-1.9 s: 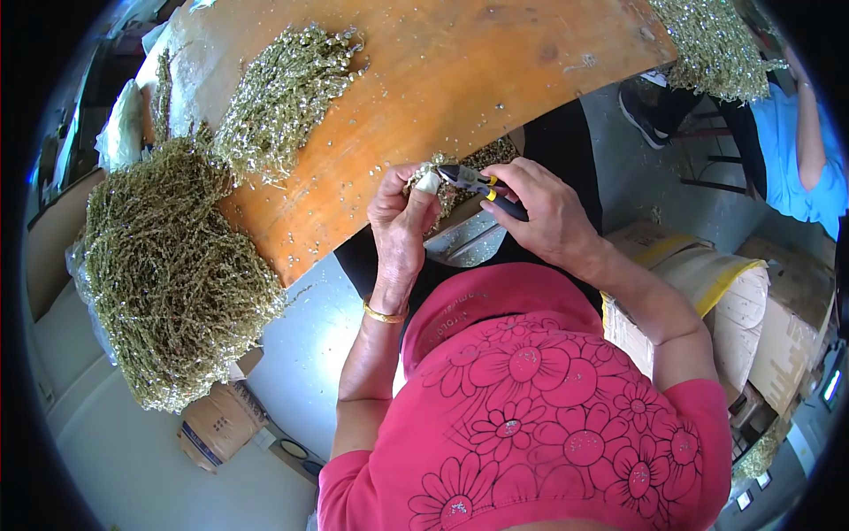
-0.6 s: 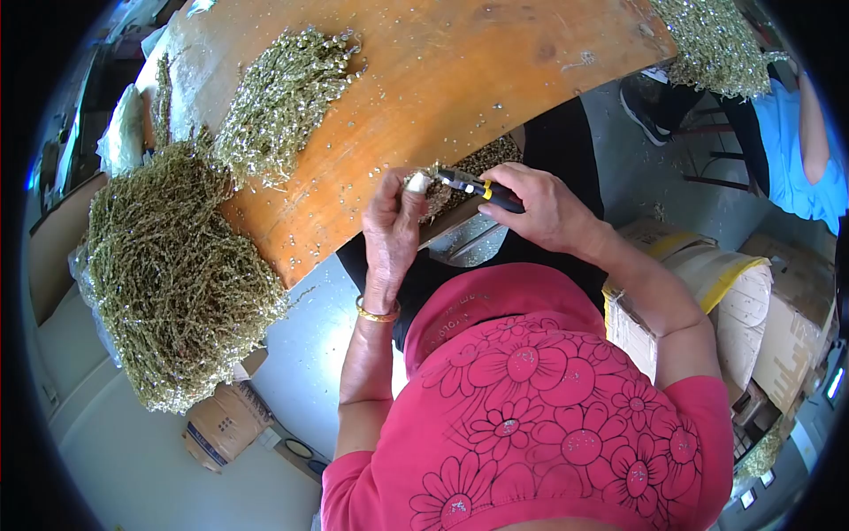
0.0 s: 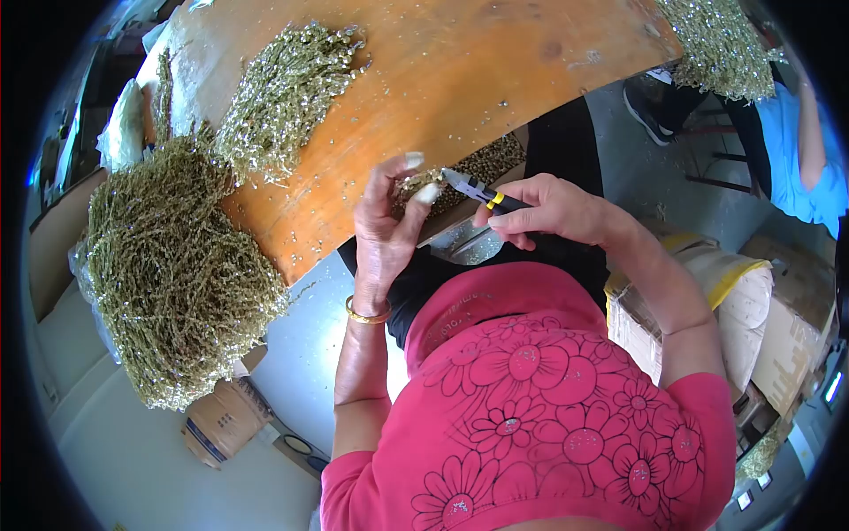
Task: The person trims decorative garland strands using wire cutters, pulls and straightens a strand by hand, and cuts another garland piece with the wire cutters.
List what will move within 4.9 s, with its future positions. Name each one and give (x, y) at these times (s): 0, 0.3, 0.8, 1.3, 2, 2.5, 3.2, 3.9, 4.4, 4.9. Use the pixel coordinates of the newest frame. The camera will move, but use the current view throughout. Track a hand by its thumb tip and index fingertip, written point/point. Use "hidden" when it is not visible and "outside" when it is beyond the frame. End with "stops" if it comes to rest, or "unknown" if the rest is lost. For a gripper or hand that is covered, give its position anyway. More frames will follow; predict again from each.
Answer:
black and yellow wire cutters: (491, 198) (491, 199) (483, 203) (502, 217) (462, 158) (462, 174) (474, 153) (479, 150) (479, 160) (492, 151)
bunch of gold garland strands: (419, 187) (429, 181) (423, 187) (440, 181) (442, 210) (445, 218) (436, 192) (430, 180) (432, 179) (446, 188)
left hand: (428, 188)/(423, 166) (423, 196)/(430, 177) (419, 187)/(417, 176) (426, 189)/(433, 174) (433, 202)/(432, 188) (434, 205)/(431, 190) (430, 194)/(423, 169) (424, 186)/(413, 164) (420, 182)/(413, 164) (432, 189)/(430, 173)
right hand: (496, 225)/(483, 228) (494, 225)/(485, 232) (481, 230)/(470, 226) (488, 210)/(472, 230) (455, 185)/(448, 154) (458, 185)/(447, 156) (453, 171)/(459, 141) (459, 171)/(447, 148) (455, 187)/(467, 146) (473, 168)/(467, 153)

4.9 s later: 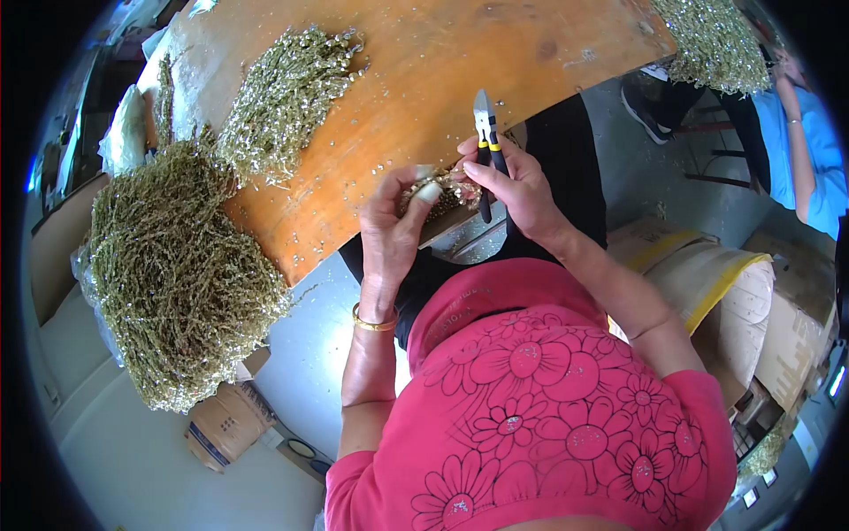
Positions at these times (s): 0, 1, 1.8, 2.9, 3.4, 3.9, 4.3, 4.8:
black and yellow wire cutters: (490, 150) (510, 126) (490, 72) stops
bunch of gold garland strands: (444, 186) (412, 191) (445, 170) (425, 157) (447, 155) (428, 175) (464, 160) (541, 174)
left hand: (431, 187)/(428, 172) (404, 185)/(410, 177) (389, 209)/(406, 183) (327, 186)/(321, 173) (358, 167)/(356, 148) (336, 162)/(344, 163) (368, 179)/(336, 137) (464, 196)/(475, 180)
right hand: (470, 166)/(464, 152) (488, 139)/(491, 120) (464, 176)/(448, 194) (531, 142)/(521, 160) (524, 158)/(518, 171) (526, 165)/(522, 181) (536, 168)/(530, 187) (603, 200)/(590, 196)

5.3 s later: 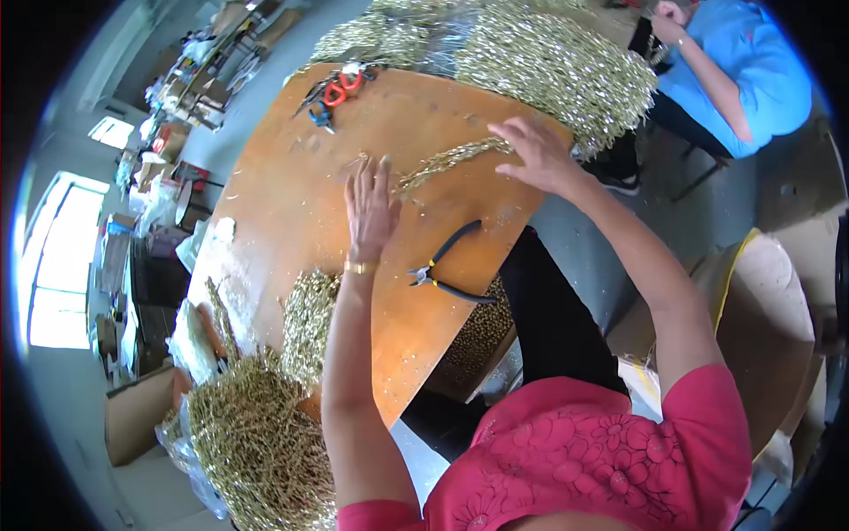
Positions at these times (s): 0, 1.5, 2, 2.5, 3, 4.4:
bunch of gold garland strands: (448, 159) (427, 178) stops
left hand: (393, 196)/(387, 161) (271, 460)/(228, 431) unknown
right hand: (501, 161)/(498, 127) (617, 308)/(543, 168) unknown

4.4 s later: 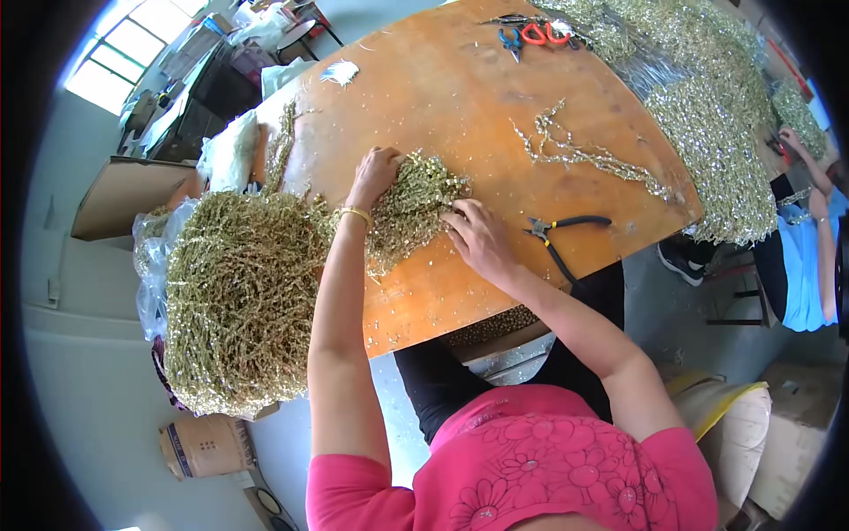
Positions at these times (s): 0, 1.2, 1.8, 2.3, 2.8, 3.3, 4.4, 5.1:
bunch of gold garland strands: hidden (250, 157) (460, 291) (484, 296) (488, 306) (482, 310) (484, 319) (495, 324)
left hand: (398, 157)/(394, 154) (186, 133)/(199, 120) (451, 272)/(449, 261) (475, 298)/(486, 294) (482, 308)/(484, 299) (471, 303)/(477, 300) (474, 312)/(478, 311) (482, 316)/(488, 315)
right hand: (451, 231)/(448, 215) (398, 221)/(406, 190) (467, 262)/(463, 247) (500, 265)/(490, 262) (497, 282)/(491, 274) (489, 300)/(484, 293) (488, 310)/(491, 296) (501, 309)/(493, 318)

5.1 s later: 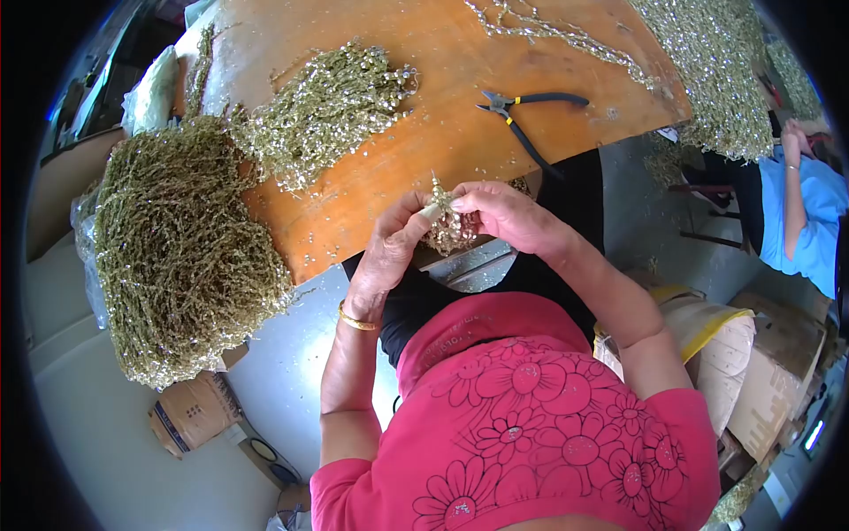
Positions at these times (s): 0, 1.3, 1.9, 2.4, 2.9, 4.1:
black and yellow wire cutters: (524, 114) (524, 114) (524, 114) (524, 114) (524, 114) (546, 187)
bunch of gold garland strands: (448, 220) (465, 223) (432, 176) (414, 170) (400, 169) (396, 170)
left hand: (430, 211)/(439, 209) (440, 223)/(449, 221) (347, 198)/(394, 182) (329, 188)/(345, 193) (325, 196)/(333, 203) (326, 191)/(331, 198)
right hand: (454, 200)/(446, 213) (467, 203)/(468, 225) (493, 199)/(483, 217) (513, 197)/(499, 205) (511, 198)/(497, 196) (557, 203)/(534, 202)

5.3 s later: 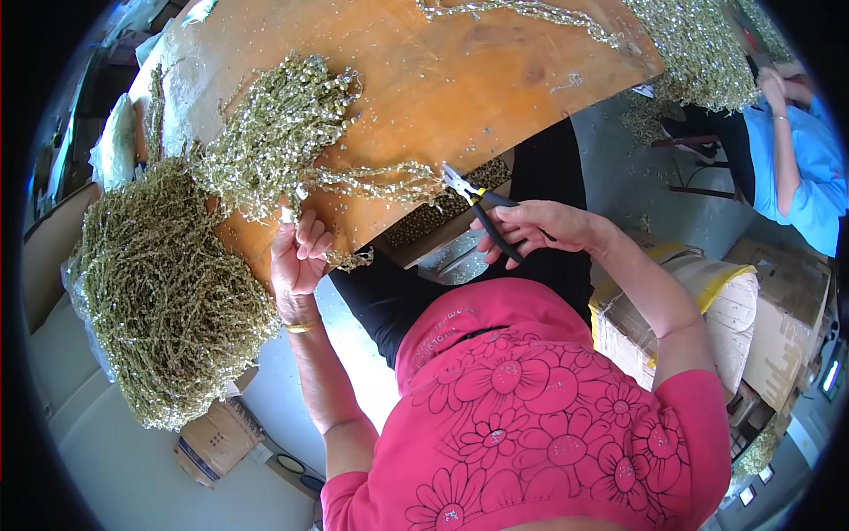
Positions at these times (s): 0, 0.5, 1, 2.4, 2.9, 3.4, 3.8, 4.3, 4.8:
black and yellow wire cutters: (486, 207) (535, 170) (393, 234) (393, 169) (426, 165) (431, 151) (430, 180) (433, 164) (453, 138)
bunch of gold garland strands: (356, 182) (348, 176) (349, 188) (375, 238) (400, 220) (409, 209) (401, 201) (416, 207) (427, 213)
left hand: (289, 220)/(296, 226) (283, 217)/(292, 238) (298, 208)/(314, 200) (364, 265)/(402, 260) (385, 231)/(393, 216) (392, 218)/(386, 205) (394, 211)/(405, 197) (416, 210)/(421, 194) (398, 209)/(418, 208)
right hand: (502, 207)/(482, 230) (529, 193)/(528, 192) (387, 287)/(380, 241) (391, 230)/(376, 198) (411, 223)/(401, 182) (426, 200)/(421, 166) (423, 218)/(422, 189) (427, 208)/(426, 166) (442, 196)/(425, 166)

